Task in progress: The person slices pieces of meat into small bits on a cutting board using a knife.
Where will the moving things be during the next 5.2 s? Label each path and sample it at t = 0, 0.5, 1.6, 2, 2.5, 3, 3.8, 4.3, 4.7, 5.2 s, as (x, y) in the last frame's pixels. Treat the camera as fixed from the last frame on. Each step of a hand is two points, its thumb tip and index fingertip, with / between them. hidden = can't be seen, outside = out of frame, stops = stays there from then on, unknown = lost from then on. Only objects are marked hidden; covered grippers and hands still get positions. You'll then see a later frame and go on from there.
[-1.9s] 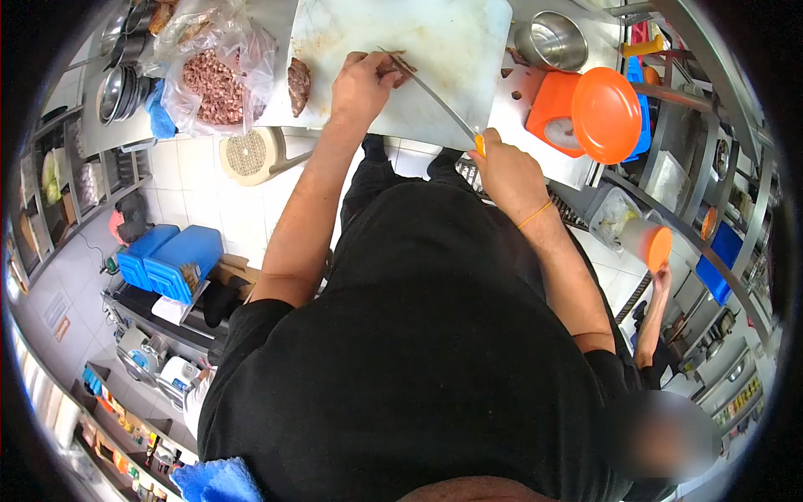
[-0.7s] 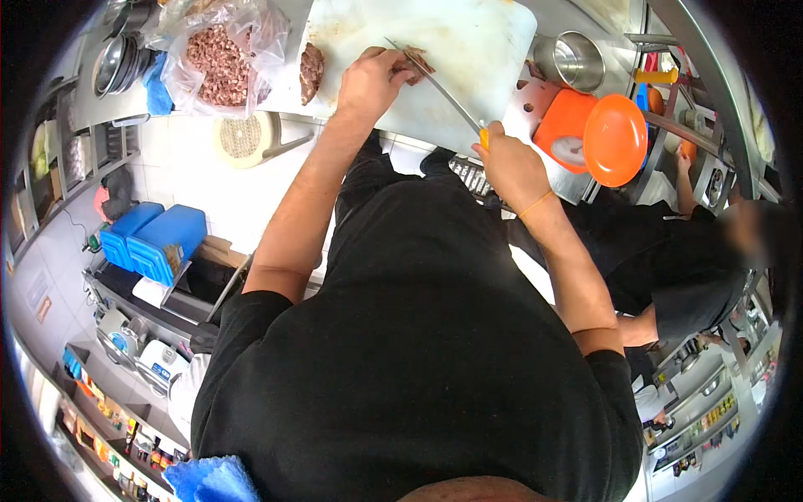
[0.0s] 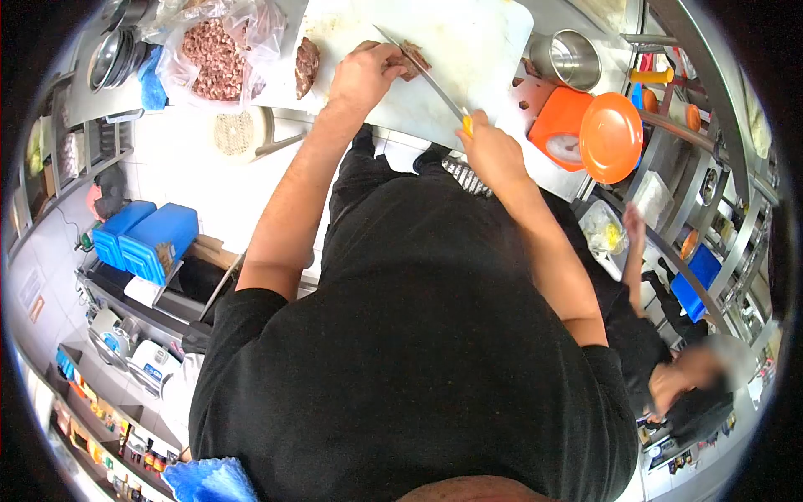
knife with yellow handle: (440, 92) (457, 106) (439, 92) (452, 98) (461, 111) (430, 88) (453, 111) (443, 101) (428, 89) (474, 97)
right hand: (458, 132)/(479, 126) (476, 150)/(496, 146) (461, 133)/(480, 127) (473, 143)/(494, 136) (487, 157)/(508, 146) (452, 125)/(472, 118) (482, 156)/(503, 147) (471, 143)/(491, 134) (450, 128)/(470, 121) (487, 143)/(509, 136)

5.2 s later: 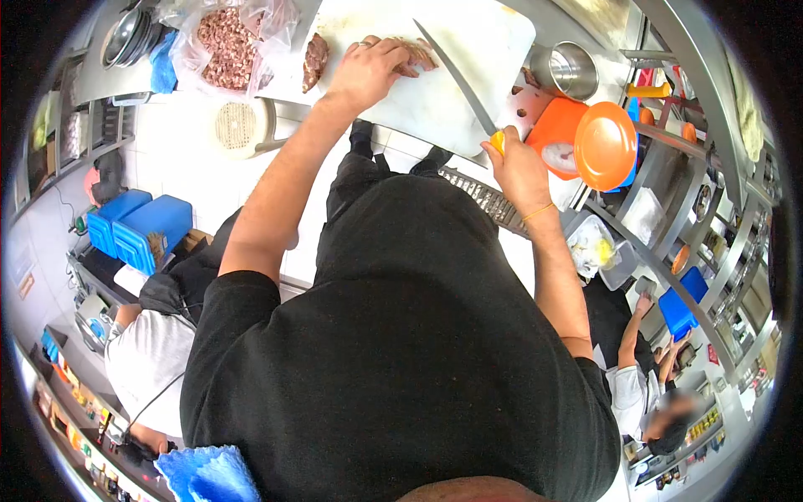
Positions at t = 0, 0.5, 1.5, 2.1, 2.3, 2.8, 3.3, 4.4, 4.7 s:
knife with yellow handle: (474, 100) (446, 112) (450, 114) (451, 124) (448, 124) (437, 105) (446, 109) (450, 125) (449, 125)
piece of cooked meat: (409, 59) (376, 84) (417, 74) (414, 75) (414, 74) stops
left hand: (397, 69)/(405, 57) (386, 89)/(371, 81) (411, 76)/(406, 60) stops
right hand: (484, 145)/(506, 139) (463, 153)/(482, 147) (464, 158)/(482, 153) (468, 171)/(486, 169) (465, 171)/(484, 167) (453, 147)/(469, 145) (462, 154)/(480, 149) (464, 171)/(486, 168) (461, 169)/(484, 165)

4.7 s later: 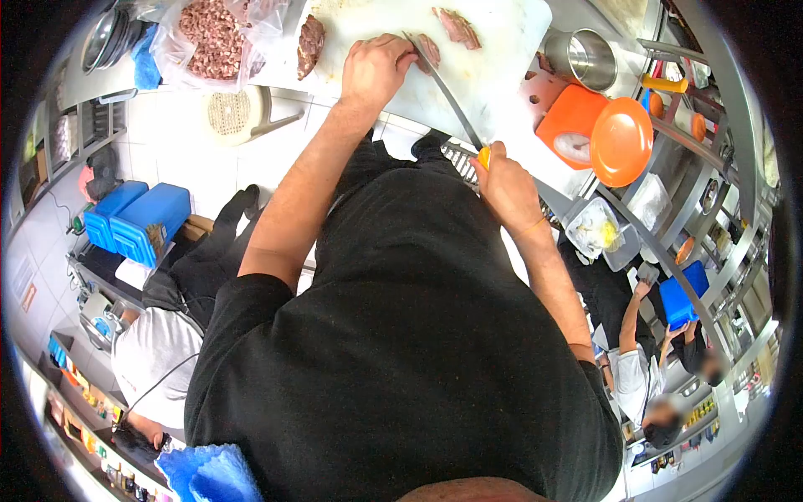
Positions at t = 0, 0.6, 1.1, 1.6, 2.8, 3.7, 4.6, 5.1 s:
knife with yellow handle: (459, 113) (447, 93) (485, 118) (481, 117) (465, 106) (430, 55) (411, 48) (421, 75)
piece of cooked meat: (425, 53) (427, 54) (432, 63) (429, 64) (423, 68) (429, 70) (421, 62) (419, 61)
left hand: (413, 56)/(409, 48) (411, 55)/(409, 50) (414, 53)/(441, 46) (436, 67)/(424, 59) (426, 76)/(417, 50) (423, 72)/(421, 63) (410, 71)/(409, 64) (408, 69)/(400, 64)
right hand: (471, 161)/(495, 156) (460, 139)/(480, 136) (494, 167)/(512, 168) (492, 171)/(504, 166) (477, 158)/(496, 152) (451, 104)/(471, 97) (430, 98)/(449, 93) (442, 124)/(461, 120)

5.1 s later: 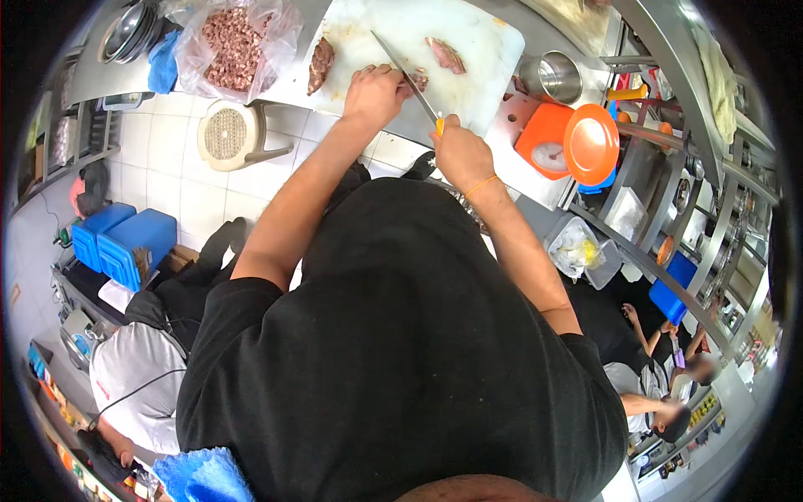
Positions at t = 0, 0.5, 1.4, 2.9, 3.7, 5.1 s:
knife with yellow handle: (417, 93) (410, 79) (398, 78) (457, 114) (466, 129) (426, 136)
left hand: (405, 89)/(398, 85) (400, 91)/(398, 85) (393, 90)/(395, 85) (374, 98)/(375, 88) (411, 96)/(405, 72) (420, 72)/(422, 55)
right hand: (435, 136)/(451, 132) (430, 123)/(446, 119) (413, 122)/(430, 118) (460, 151)/(478, 154) (473, 167)/(489, 167) (424, 160)/(434, 171)

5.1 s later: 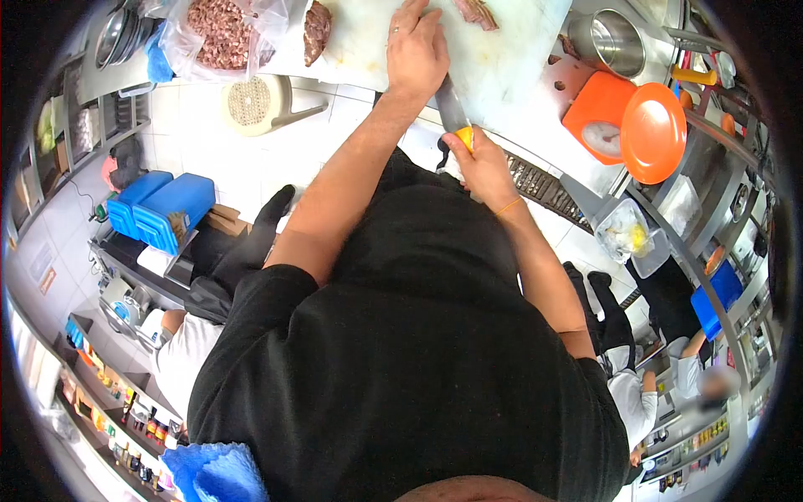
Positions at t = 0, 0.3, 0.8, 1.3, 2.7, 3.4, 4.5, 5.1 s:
knife with yellow handle: (450, 107) (425, 106) (281, 58) (462, 76) (501, 79) (490, 77) (537, 88) (464, 74)
slices of cooked meat: (473, 11) (473, 11) (473, 11) (473, 11) (473, 11) (473, 11) (465, 11) (414, 33)
left hand: (437, 30)/(437, 9) (403, 27)/(412, 9) (192, 4)/outside (245, 2)/outside (180, 66)/(162, 68) (187, 45)/(158, 46) (449, 21)/(455, 6) (418, 34)/(399, 17)
right hand: (446, 136)/(461, 147) (421, 133)/(438, 144) (294, 98)/(332, 89) (467, 124)/(480, 134) (505, 130)/(519, 141) (496, 125)/(514, 136) (534, 136)/(548, 146) (474, 123)/(497, 125)

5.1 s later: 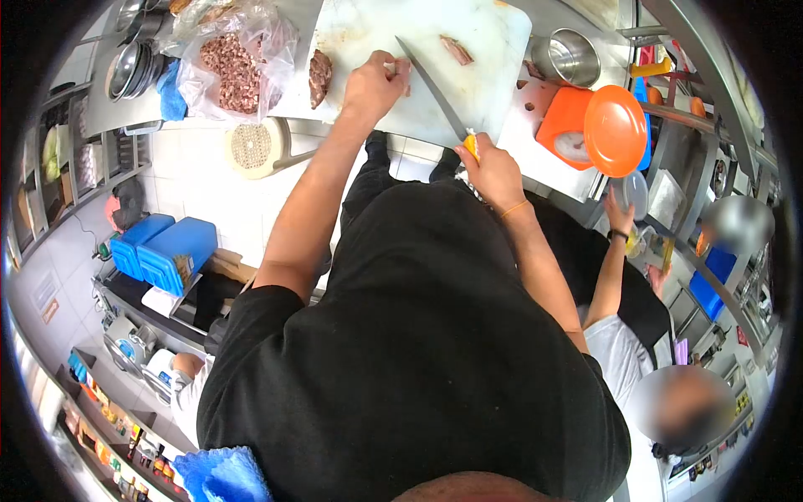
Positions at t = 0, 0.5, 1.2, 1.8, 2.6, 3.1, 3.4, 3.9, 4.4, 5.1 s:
knife with yellow handle: (447, 108) (441, 102) (420, 82) (416, 81) (398, 66) (448, 72) (446, 87) (433, 79) (432, 69) (396, 46)
left hand: (405, 76)/(389, 62) (392, 70)/(392, 61) (391, 68)/(393, 64) (386, 68)/(386, 66) (386, 68)/(386, 66) (392, 77)/(413, 65) (403, 77)/(403, 71) (402, 76)/(396, 61) (404, 75)/(396, 61) (407, 74)/(404, 67)
right hand: (459, 149)/(478, 149) (458, 145)/(480, 143) (441, 122)/(460, 119) (440, 121)/(462, 115) (416, 102)/(438, 97) (462, 111)/(483, 106) (461, 129)/(478, 122) (457, 122)/(475, 111) (452, 110)/(470, 106) (423, 89)/(440, 81)

